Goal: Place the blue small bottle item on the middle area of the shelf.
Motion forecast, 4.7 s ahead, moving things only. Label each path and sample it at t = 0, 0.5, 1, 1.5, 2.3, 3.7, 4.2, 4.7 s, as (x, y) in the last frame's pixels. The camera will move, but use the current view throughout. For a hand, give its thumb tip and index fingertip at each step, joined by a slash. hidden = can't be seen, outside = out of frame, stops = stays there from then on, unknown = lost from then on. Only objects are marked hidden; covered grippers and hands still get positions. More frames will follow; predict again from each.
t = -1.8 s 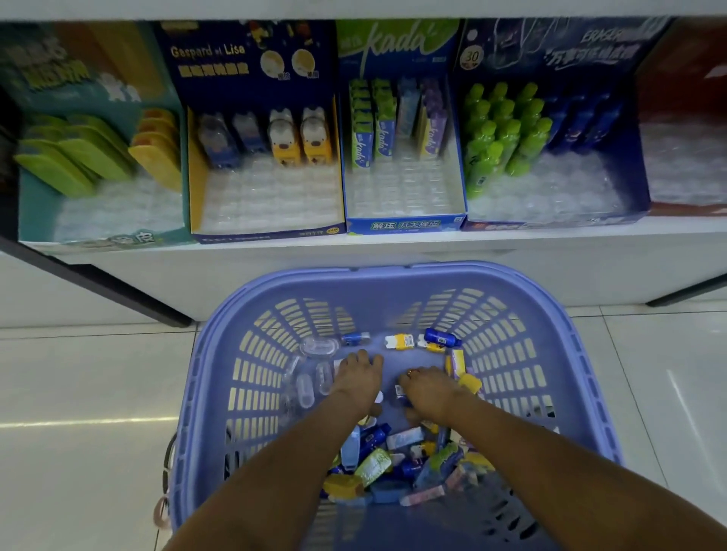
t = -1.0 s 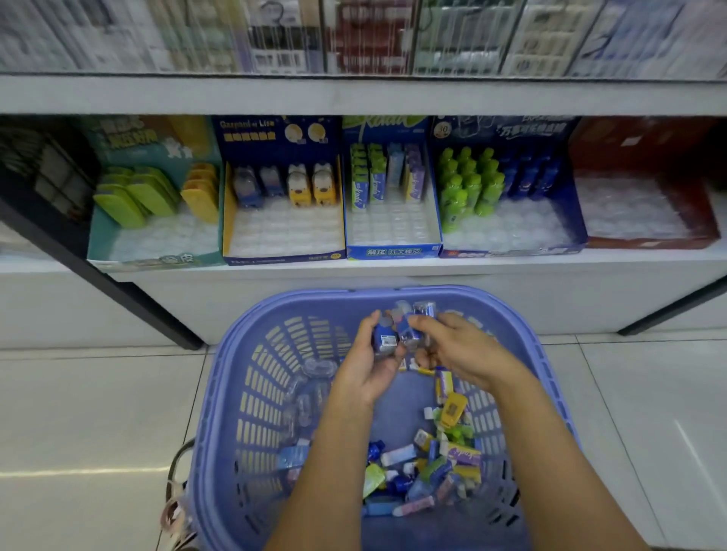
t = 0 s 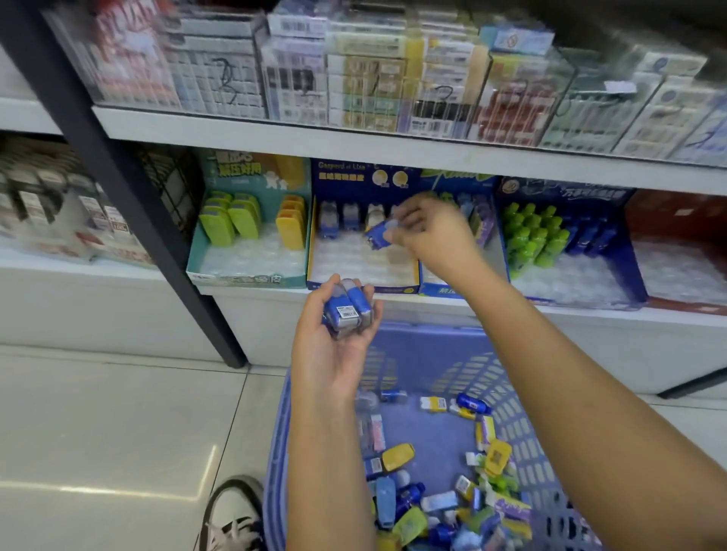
small blue bottle with clear cap: (381, 234) (350, 222) (340, 221) (340, 221) hidden hidden hidden hidden
small blue bottle with clear cap: (359, 301) (307, 302) (319, 298) (345, 244) (326, 231) (322, 227) (322, 227) hidden
small blue bottle with clear cap: (343, 315) (304, 320) (320, 321) (329, 321) (324, 311) hidden (349, 231) (349, 231)
small blue bottle with clear cap: hidden hidden hidden (292, 313) (296, 316) (321, 299) (331, 272) (329, 235)
left hand: (339, 281)/(348, 278) (287, 287)/(296, 281) (305, 292)/(306, 277) (312, 293)/(317, 288) (308, 307)/(311, 281) (316, 275)/(337, 281) (317, 246)/(340, 256) (355, 304)/(341, 264)
right hand: (388, 229)/(393, 217) (355, 216)/(356, 205) (302, 277)/(322, 279) (353, 240)/(350, 223) (325, 226)/(324, 215) (336, 241)/(338, 233) (329, 268)/(322, 248) (335, 237)/(327, 214)

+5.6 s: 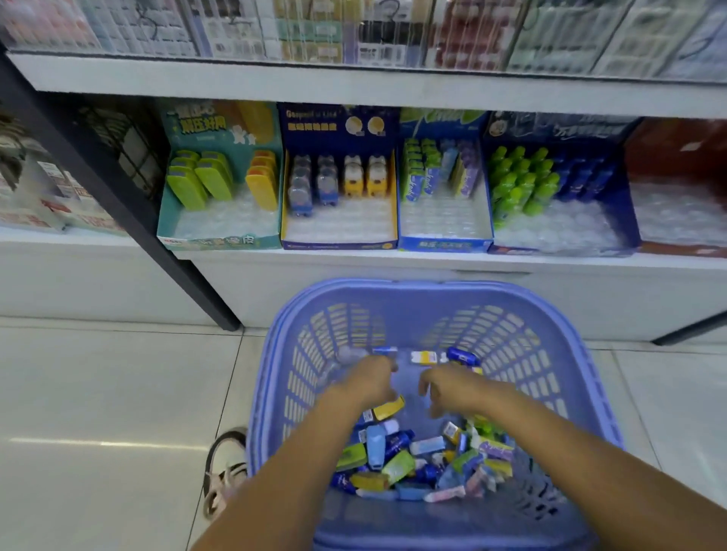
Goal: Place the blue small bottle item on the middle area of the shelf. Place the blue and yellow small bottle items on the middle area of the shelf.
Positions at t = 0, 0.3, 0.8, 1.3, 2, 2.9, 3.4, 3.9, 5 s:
small blue bottle with clear cap: hidden hidden hidden hidden hidden (405, 186) (328, 198) stops
dark blue soda-shaped bottle: hidden hidden hidden (404, 425) (445, 351) (365, 258) (309, 266) (321, 258) (559, 197)
small blue bottle with clear cap: hidden hidden hidden hidden hidden (324, 280) (275, 266) (284, 264) (486, 284)
flat yellow case: (389, 408) (389, 408) (377, 392) (376, 389) (375, 383) (336, 300) (278, 290) (290, 289) (448, 280)
left hand: (395, 390)/(393, 366) (390, 417)/(383, 393) (374, 397)/(371, 388) (353, 441)/(355, 400) (395, 400)/(383, 402) (313, 256)/(341, 248) (262, 244)/(285, 244) (269, 239)/(295, 238) (488, 273)/(491, 271)
right hand: (431, 413)/(422, 391) (427, 455)/(420, 426) (408, 430)/(373, 403) (416, 418)/(405, 404) (429, 357)/(441, 353) (391, 189)/(393, 180) (327, 202)/(326, 184) (326, 232)/(343, 221) (567, 188)/(575, 168)

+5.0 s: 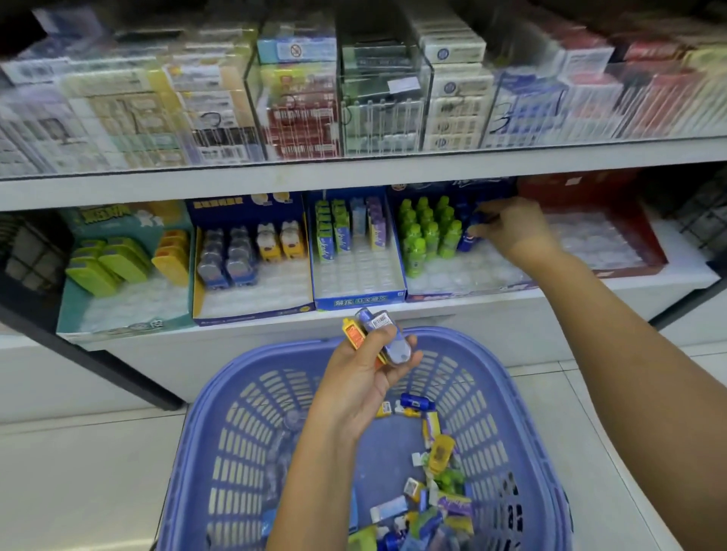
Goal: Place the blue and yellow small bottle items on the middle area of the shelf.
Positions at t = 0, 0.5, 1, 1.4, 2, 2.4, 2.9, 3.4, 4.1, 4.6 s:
small blue bottle with clear cap: (391, 340) (391, 338) (304, 336) (220, 265) (214, 285) stops
small blue bottle with clear cap: (366, 319) (364, 322) (289, 313) (230, 342) (199, 345) (191, 342) (154, 361) (150, 363) (160, 342) (361, 275)
flat yellow case: (358, 339) (355, 341) (273, 337) (213, 361) (181, 368) (161, 369) (131, 306) (171, 277) stops
left hand: (395, 326)/(397, 324) (395, 324)/(398, 324) (295, 305)/(322, 308) (184, 330)/(231, 328) (164, 336)/(184, 334) (151, 334)/(185, 327) (109, 347)/(129, 342) (131, 350)/(136, 340) (152, 343)/(162, 333) (332, 318)/(334, 298)
right hand: (471, 228)/(476, 209) (466, 230)/(479, 207) (310, 344)/(298, 322) (218, 260)/(224, 242) (212, 280)/(215, 270) (158, 382)/(166, 348) (148, 310)/(139, 299) (157, 270)/(170, 261) (196, 315)/(127, 275) (356, 291)/(340, 260)

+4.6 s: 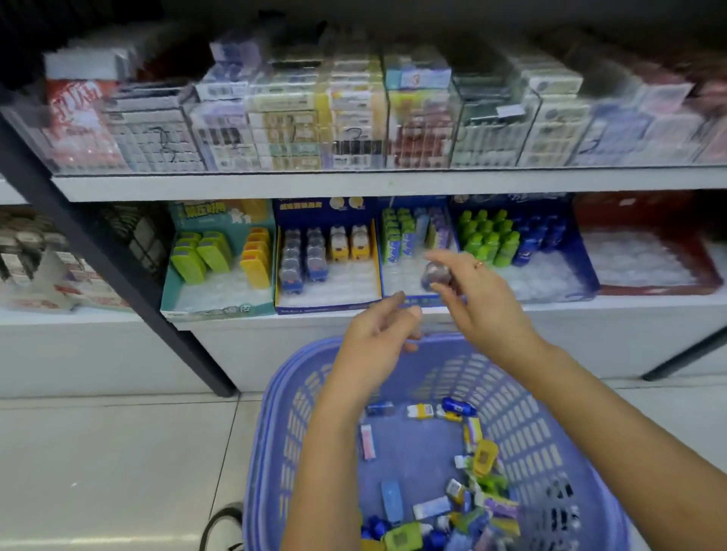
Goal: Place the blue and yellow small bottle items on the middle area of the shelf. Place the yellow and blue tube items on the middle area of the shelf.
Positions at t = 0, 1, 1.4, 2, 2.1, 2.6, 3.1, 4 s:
small blue bottle with clear cap: (436, 275) (362, 258) (320, 276) stops
left hand: (416, 309)/(413, 293) (359, 320)/(324, 288) (345, 331)/(326, 293) (399, 450)/(388, 417) (408, 450)/(402, 409) (417, 420)/(426, 398) (409, 430)/(405, 407) (436, 468)/(427, 476)
right hand: (436, 287)/(424, 259) (368, 259)/(367, 243) (323, 275)/(320, 264) (474, 444)/(478, 432) (472, 467)/(482, 444) (463, 476)/(454, 446) (451, 469)/(437, 451) (450, 414)/(456, 420)

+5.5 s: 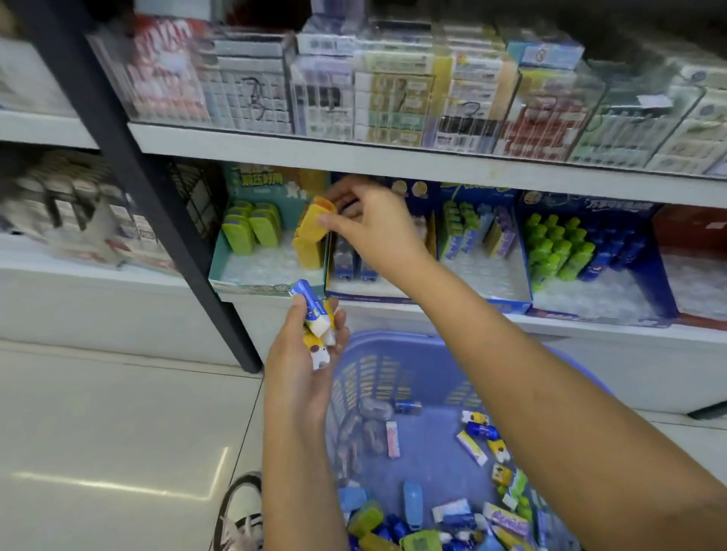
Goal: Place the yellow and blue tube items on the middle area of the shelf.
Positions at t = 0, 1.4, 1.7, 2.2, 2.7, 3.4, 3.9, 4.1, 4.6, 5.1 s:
flat yellow case: (315, 219) (304, 261) stops
green and blue Kada stick: (310, 307) (416, 302) (488, 237) (466, 246) stops
small yellow bottle with white cap: (328, 315) hidden (420, 331) (421, 319) (436, 312) (401, 236) (392, 244) stops
small yellow bottle with white cap: (316, 350) (374, 349) (413, 358) (414, 359) (422, 359) (367, 341) (363, 336) (366, 335) (405, 275) (416, 245)
left hand: (304, 296)/(328, 295) (389, 305)/(395, 308) (417, 310)/(431, 319) (420, 316)/(439, 318) (428, 318)/(445, 329) (366, 310)/(376, 304) (343, 309)/(371, 315) (344, 308)/(373, 312) (400, 275)/(395, 269) (415, 317)/(399, 279)
right hand: (321, 218)/(325, 205) (421, 290)/(427, 282) (497, 230)/(503, 223) (468, 242)/(470, 231) (440, 339)/(419, 292) (406, 230)/(406, 212) (396, 240)/(395, 227) (402, 240)/(394, 225) (416, 275)/(421, 263) (422, 236)/(416, 229)

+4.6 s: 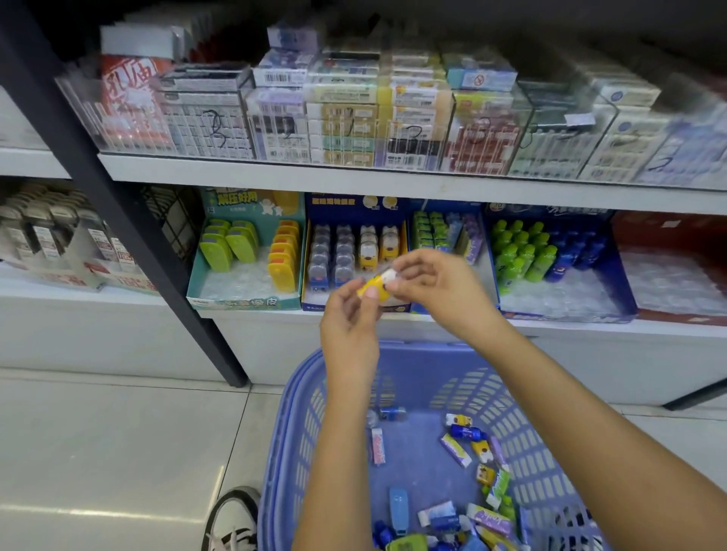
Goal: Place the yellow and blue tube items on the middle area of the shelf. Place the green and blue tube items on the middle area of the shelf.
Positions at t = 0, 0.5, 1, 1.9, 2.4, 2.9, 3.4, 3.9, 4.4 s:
small yellow bottle with white cap: (377, 285) (392, 255) stops
green and blue Kada stick: hidden hidden hidden hidden hidden (461, 364) (478, 324) (440, 251) (426, 261)
flat green case: (408, 548) (408, 548) (408, 548) (407, 496) (406, 471) (428, 418) (453, 383) (422, 366) (402, 353)
dark blue soda-shaped bottle: hidden hidden hidden hidden (437, 471) (456, 379) (463, 361) (432, 348) (421, 345)
light blue stick with white tip: hidden hidden hidden hidden (419, 486) (440, 367) (428, 333) (401, 318) (394, 313)
left hand: (371, 285)/(367, 280) (392, 325)/(375, 288) (406, 402)/(406, 381) (398, 511)/(393, 458) (418, 481)/(414, 477) (434, 379)/(456, 378) (443, 327)/(475, 336) (428, 310)/(439, 323) (440, 336)/(427, 320)
right hand: (387, 285)/(390, 273) (396, 246)/(391, 239) (434, 396)/(427, 379) (453, 535)/(430, 499) (433, 486)/(441, 479) (422, 372)/(453, 377) (476, 317)/(469, 321) (443, 251)/(446, 238) (429, 258)/(429, 249)

